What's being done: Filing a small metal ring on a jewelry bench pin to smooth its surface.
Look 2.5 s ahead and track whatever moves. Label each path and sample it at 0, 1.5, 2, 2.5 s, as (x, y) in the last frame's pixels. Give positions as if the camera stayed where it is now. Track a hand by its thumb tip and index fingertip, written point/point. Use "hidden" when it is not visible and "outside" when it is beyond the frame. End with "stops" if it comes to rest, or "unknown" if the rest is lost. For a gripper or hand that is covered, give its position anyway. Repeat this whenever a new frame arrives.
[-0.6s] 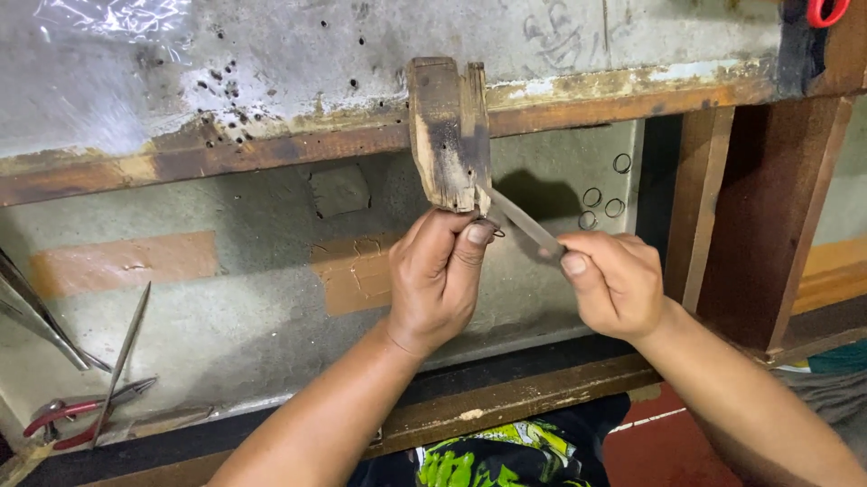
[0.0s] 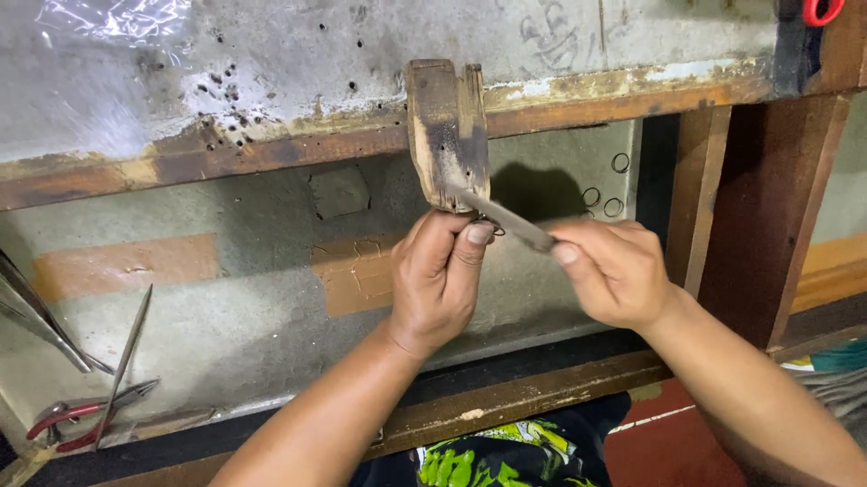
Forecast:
flat metal hand file: (515, 223) (615, 209) (617, 220) (641, 249)
small metal ring: (496, 229) (565, 302) (557, 297) (561, 303)
left hand: (476, 226)/(483, 237) (567, 315)/(565, 304) (572, 322)/(574, 306) (562, 317)/(547, 289)
right hand: (564, 236)/(534, 233) (567, 281)/(549, 272) (572, 286)/(555, 279) (575, 288)/(562, 285)

